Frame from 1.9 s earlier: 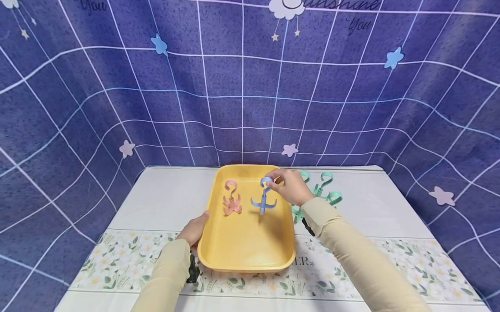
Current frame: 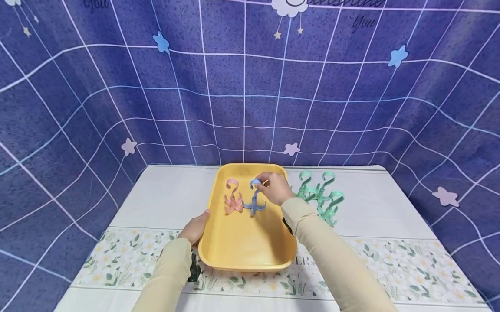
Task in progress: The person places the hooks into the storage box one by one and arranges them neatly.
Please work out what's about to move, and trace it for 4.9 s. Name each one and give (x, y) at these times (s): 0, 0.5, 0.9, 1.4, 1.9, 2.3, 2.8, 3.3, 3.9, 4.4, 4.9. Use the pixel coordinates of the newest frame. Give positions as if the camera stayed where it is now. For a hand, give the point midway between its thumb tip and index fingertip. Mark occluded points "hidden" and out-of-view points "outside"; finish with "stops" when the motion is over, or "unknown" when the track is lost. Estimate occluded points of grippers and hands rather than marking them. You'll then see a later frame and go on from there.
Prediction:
right hand: (249, 184) (249, 183) (249, 182) (250, 182) (252, 183) (255, 181) (257, 179) (262, 178) (266, 175) (272, 172) (278, 171)

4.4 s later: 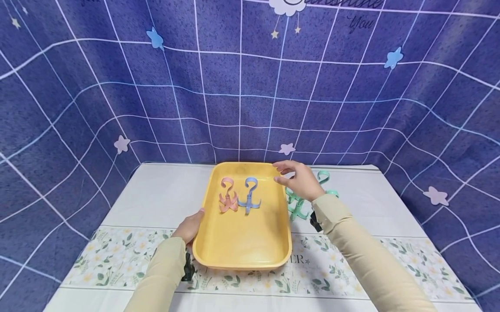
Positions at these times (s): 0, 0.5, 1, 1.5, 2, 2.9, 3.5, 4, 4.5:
right hand: (268, 172) (273, 172) (279, 170) (290, 168) (299, 170) (313, 177) (321, 183) (324, 184) (328, 189)

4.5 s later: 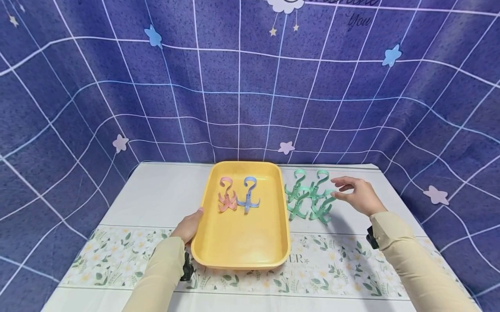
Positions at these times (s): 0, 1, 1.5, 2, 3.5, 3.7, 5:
green plastic hook: (323, 207) (323, 206) (323, 208) (327, 209) (332, 193) (331, 190) (311, 185)
right hand: (326, 188) (325, 193) (325, 193) (327, 192) (334, 173) (333, 170) (310, 166)

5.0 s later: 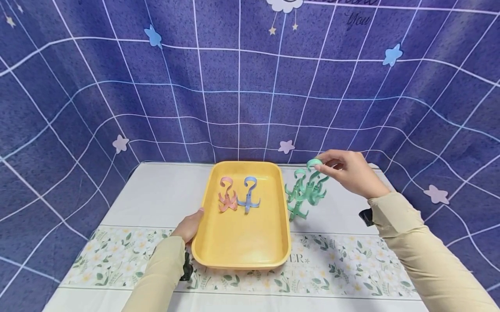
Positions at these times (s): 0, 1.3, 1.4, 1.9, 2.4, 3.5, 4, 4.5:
green plastic hook: (310, 185) (285, 195) (283, 196) (270, 197) (258, 202) (236, 210) (231, 214) (227, 217)
right hand: (310, 165) (284, 175) (281, 177) (268, 179) (256, 186) (234, 195) (227, 199) (222, 204)

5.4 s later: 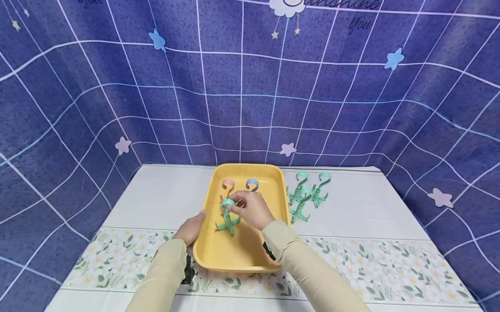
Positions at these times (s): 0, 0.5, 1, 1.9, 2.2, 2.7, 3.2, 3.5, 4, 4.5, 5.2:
right hand: (221, 205) (219, 204) (218, 203) (218, 205) (218, 203) (221, 204) (227, 203) (229, 201) (235, 197) (242, 191) (256, 184)

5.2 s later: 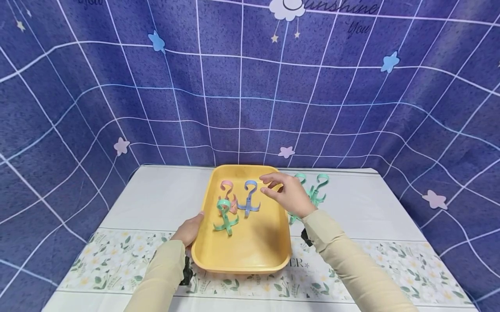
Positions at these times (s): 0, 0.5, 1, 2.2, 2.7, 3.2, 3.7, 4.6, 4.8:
green plastic hook: (294, 218) (294, 218) (294, 218) (294, 218) (294, 218) (294, 218) (301, 213) (309, 222) (311, 224)
right hand: (255, 185) (265, 182) (275, 178) (297, 185) (300, 189) (299, 194) (299, 195) (302, 198) (303, 197)

